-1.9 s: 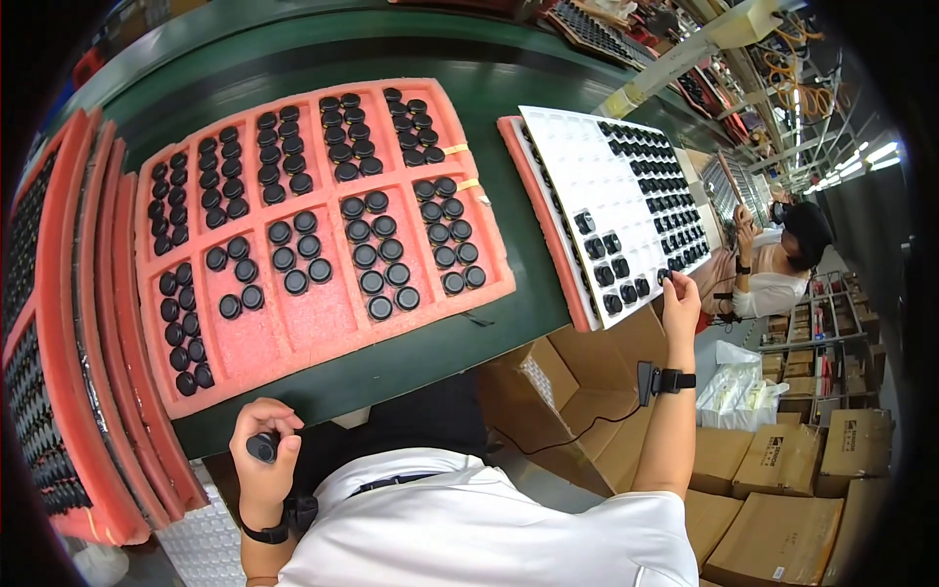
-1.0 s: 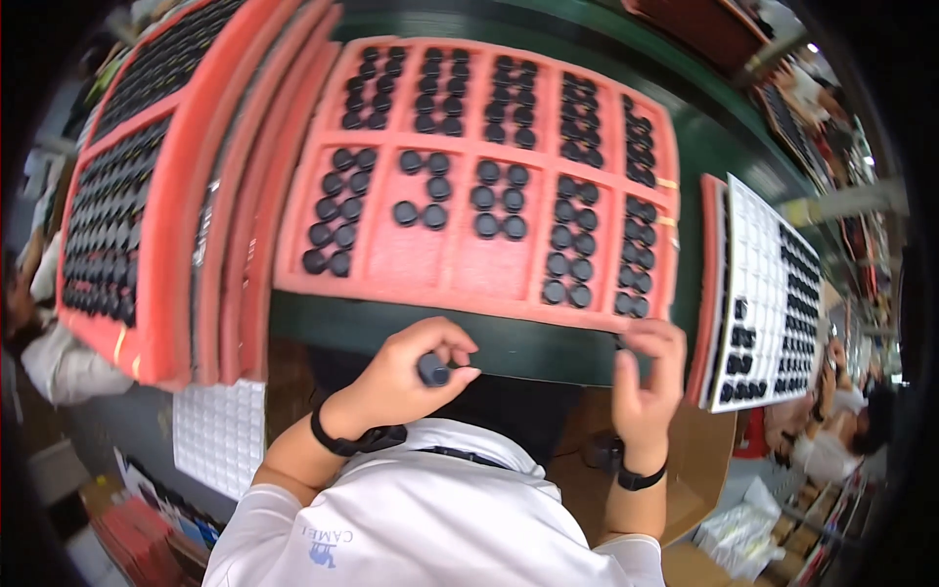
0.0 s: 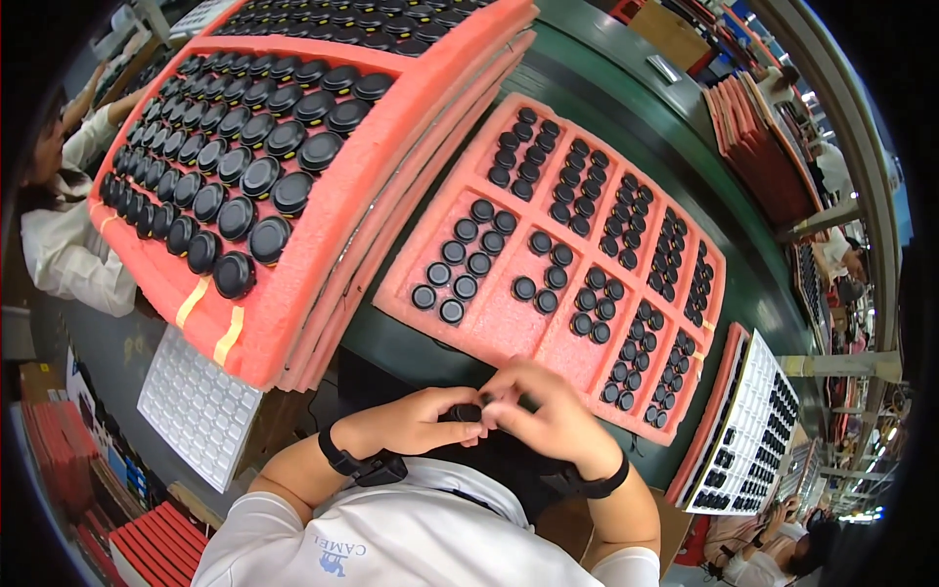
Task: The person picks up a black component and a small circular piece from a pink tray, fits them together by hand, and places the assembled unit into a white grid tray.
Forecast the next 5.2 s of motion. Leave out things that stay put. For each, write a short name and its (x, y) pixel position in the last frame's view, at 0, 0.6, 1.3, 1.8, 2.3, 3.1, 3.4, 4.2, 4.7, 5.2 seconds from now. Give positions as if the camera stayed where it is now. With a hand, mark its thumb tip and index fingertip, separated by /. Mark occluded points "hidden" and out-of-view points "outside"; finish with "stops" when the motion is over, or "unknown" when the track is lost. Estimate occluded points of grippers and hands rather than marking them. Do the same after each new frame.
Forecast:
black oval handheld piece: (464, 414) (410, 375) (463, 398) (476, 414) (476, 439) (481, 433) (498, 433) (492, 431) (478, 434) (472, 428)
round black component: (524, 288) (516, 320) (510, 412) (517, 423) (520, 431) (518, 428) (531, 426) (522, 424) (510, 428) (512, 423)
left hand: (480, 442)/(489, 420) (450, 393)/(460, 380) (504, 421)/(519, 395) (512, 434)/(521, 403) (505, 445)/(518, 412) (508, 444)/(518, 411) (519, 439)/(526, 408) (515, 442)/(521, 409) (506, 445)/(514, 414) (506, 443)/(509, 406)
right hand: (493, 409)/(493, 391) (525, 331)/(533, 313) (537, 420)/(536, 397) (585, 400)/(547, 402) (561, 433)/(532, 410) (559, 415)/(534, 400) (560, 417)/(543, 402) (554, 413)/(542, 396) (542, 418)/(534, 397) (509, 440)/(529, 408)

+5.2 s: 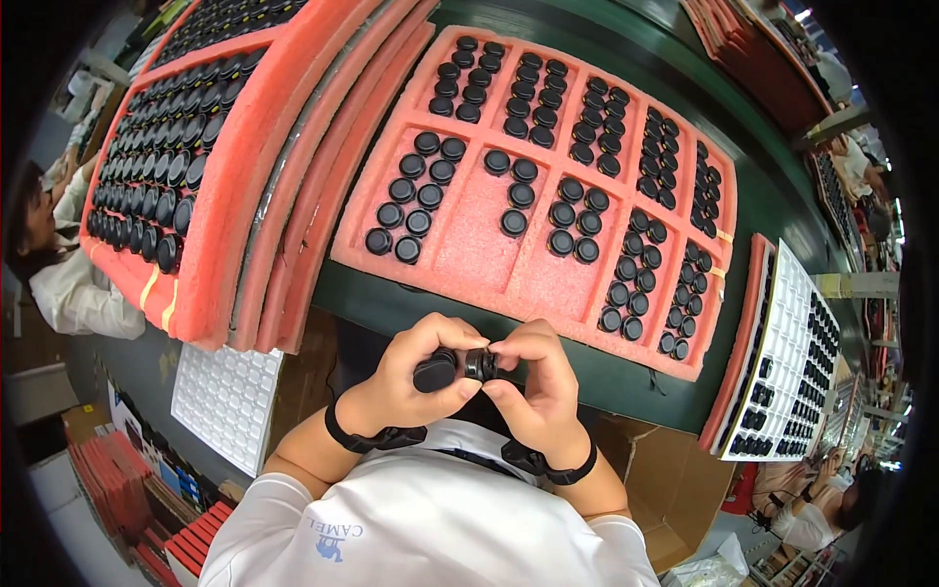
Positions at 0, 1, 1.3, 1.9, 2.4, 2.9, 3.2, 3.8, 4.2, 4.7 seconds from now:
black oval handheld piece: (434, 373) (449, 352) (447, 357) (490, 371) (452, 380) (410, 363) (383, 350) (409, 335) (418, 336) (424, 354)
round black component: (480, 364) (778, 455) (771, 449) hidden hidden hidden hidden hidden hidden hidden
round black component: (406, 249) (406, 249) (406, 249) (406, 249) (406, 249) (415, 255) (419, 281) (460, 341) (471, 347) (465, 351)
left hand: (476, 388)/(476, 345) (486, 363)/(488, 350) (483, 366)/(485, 353) (520, 377)/(524, 369) (477, 386)/(478, 372) (434, 369)/(431, 359) (419, 363)/(418, 346) (454, 357)/(463, 322) (452, 353)/(479, 326) (469, 371)/(461, 328)
right hand: (480, 384)/(498, 345) (774, 457)/(780, 455) (770, 451)/(775, 450) (741, 429)/(749, 418) (472, 389)/(454, 362) (423, 270)/(424, 251) (431, 295)/(430, 269) (475, 354)/(474, 330) (543, 326)/(505, 319) (550, 339)/(518, 321)

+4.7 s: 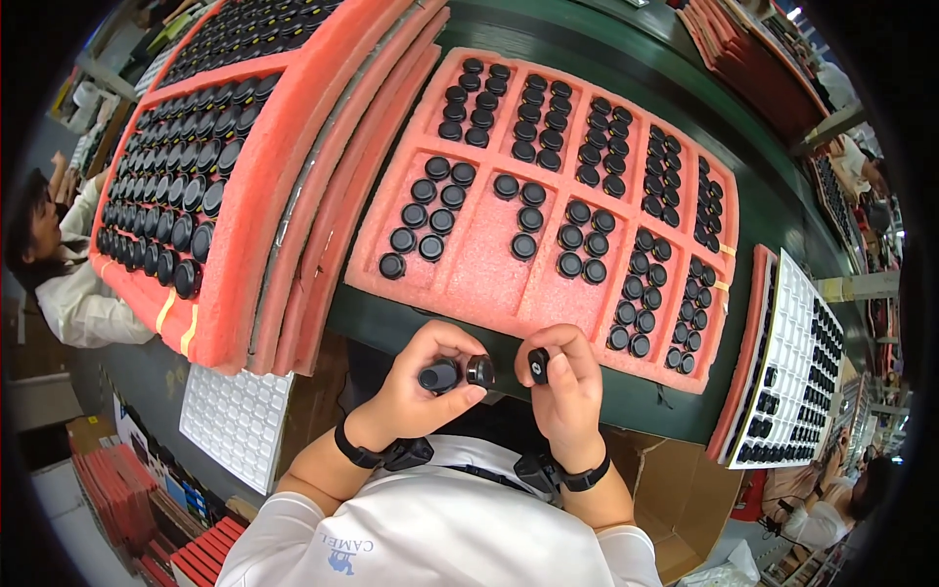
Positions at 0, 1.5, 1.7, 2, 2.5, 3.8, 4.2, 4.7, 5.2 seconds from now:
black oval handheld piece: (439, 376) (447, 399) (445, 398) (435, 397) (451, 380) (507, 397) (511, 374) (509, 382) (505, 417)
round black component: (478, 371) (484, 394) (482, 395) (483, 393) (518, 381) hidden hidden hidden hidden
black oval piece with white mark: (538, 365) (519, 388) (509, 389) hidden hidden hidden hidden hidden hidden
left hand: (483, 391)/(474, 350) (486, 419)/(481, 376) (486, 417)/(483, 374) (480, 421)/(472, 372) (494, 405)/(495, 361) (540, 400)/(549, 395) (536, 384)/(528, 370) (536, 388)/(531, 370) (519, 429)/(518, 411)
right hand: (561, 358)/(529, 341) (523, 373)/(505, 359) (508, 379)/(497, 356) (496, 417)/(502, 371) (538, 399)/(552, 372) (707, 417)/(719, 392) (500, 378)/(500, 326) (531, 353)/(514, 325) (528, 421)/(529, 402)

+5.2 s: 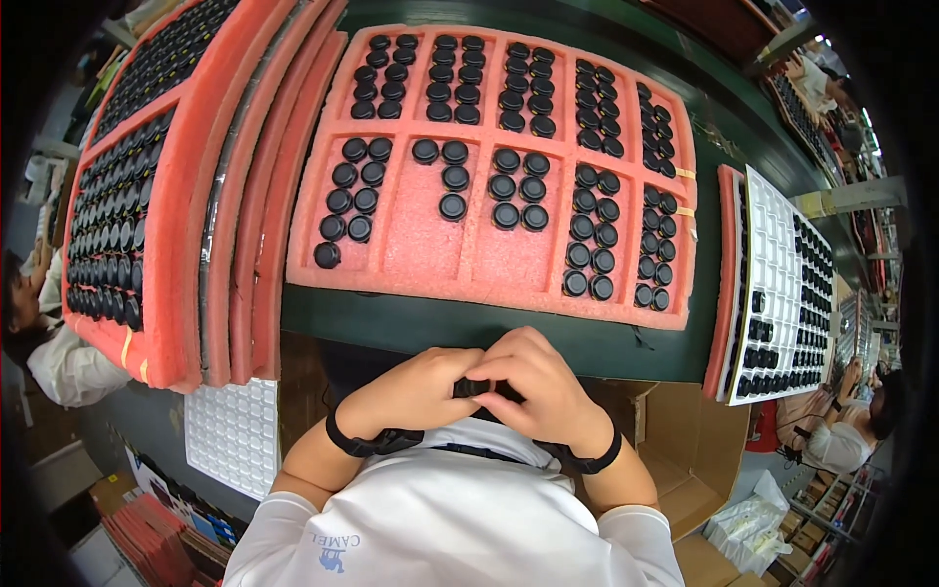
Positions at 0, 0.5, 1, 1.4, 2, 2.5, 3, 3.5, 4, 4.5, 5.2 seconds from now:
black oval handheld piece: (469, 387) (440, 363) (439, 359) (433, 355) (452, 386) (453, 392) (449, 392) (442, 388) (442, 379) (444, 359) (450, 361)
round black component: (575, 283) (573, 287) (485, 358) (482, 359) (487, 372) (487, 383) (485, 384) (480, 382) (485, 375) (691, 334) (778, 360)
left hand: (486, 398)/(481, 380) (477, 380)/(481, 362) (486, 381)/(490, 339) (478, 377)/(490, 340) (488, 397)/(483, 351) (488, 406)/(485, 361) (487, 407)/(485, 361) (481, 409)/(477, 360) (490, 408)/(485, 347) (480, 383)/(471, 338) (486, 375)/(474, 344)
right hand: (491, 389)/(484, 369) (575, 306)/(588, 283) (488, 376)/(501, 342) (563, 321)/(516, 322) (503, 366)/(492, 344) (507, 368)/(497, 350) (509, 369)/(501, 347) (526, 392)/(504, 345) (491, 395)/(497, 356) (695, 353)/(708, 337) (778, 363)/(784, 359)

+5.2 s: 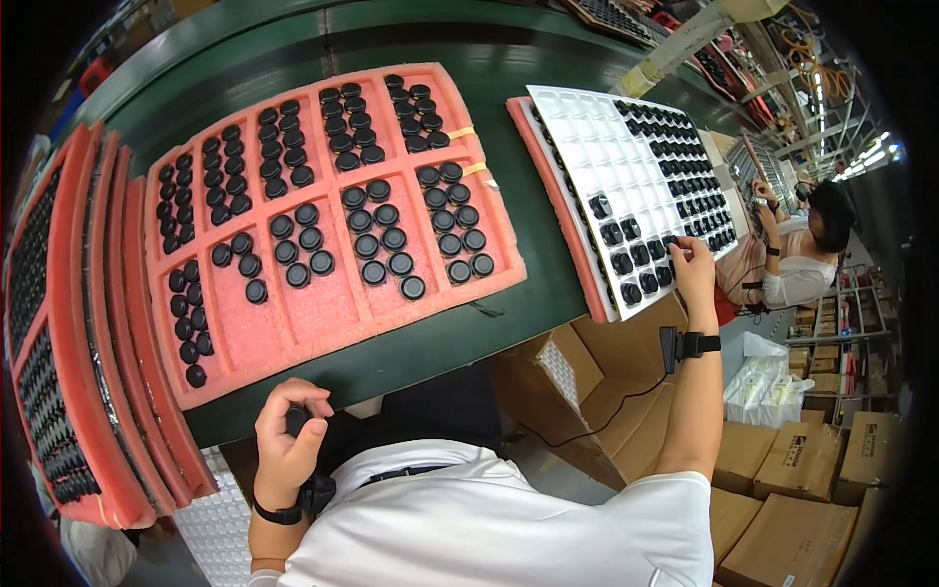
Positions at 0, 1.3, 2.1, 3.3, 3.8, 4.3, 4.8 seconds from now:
black oval handheld piece: (298, 421) (331, 398) (307, 417) (328, 430) (326, 437) (326, 437) (315, 440)
round black component: (412, 288) (412, 288) (343, 402) (355, 409) (351, 424) (353, 419) (343, 425)
left hand: (325, 421)/(319, 396) (349, 410)/(334, 369) (343, 419)/(330, 381) (365, 429)/(330, 399) (366, 439)/(334, 408) (366, 444)/(332, 411) (355, 447)/(322, 413)
right hand: (674, 247)/(680, 239) (379, 371)/(372, 351) (357, 411)/(342, 387) (357, 400)/(343, 376) (370, 390)/(350, 385) (362, 403)/(343, 389) (364, 421)/(343, 381)

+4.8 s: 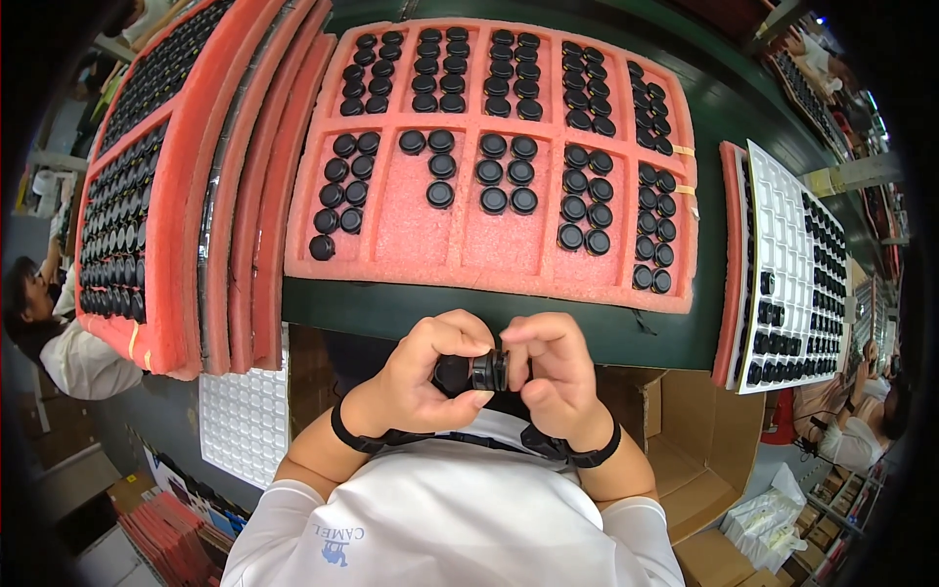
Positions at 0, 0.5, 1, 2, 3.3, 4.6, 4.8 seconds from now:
black oval handheld piece: (450, 374) (444, 365) (452, 342) (437, 336) (443, 330) (466, 349) (463, 354)
round black component: (489, 371) (488, 364) (612, 326) (801, 347) hidden hidden hidden
round black component: (597, 241) (597, 241) (597, 241) (597, 241) (570, 273) (508, 347) (503, 342)
left hand: (487, 398)/(480, 351) (484, 391)/(477, 340) (484, 367)/(483, 317) (463, 351)/(463, 314) (454, 344)/(467, 309) (499, 372)/(517, 329) (501, 374)/(505, 320)
right hand: (527, 379)/(515, 329) (490, 389)/(499, 343) (618, 344)/(630, 316) (800, 349)/(807, 348) (560, 293)/(567, 271) (603, 311)/(557, 313) (604, 317)/(562, 310)

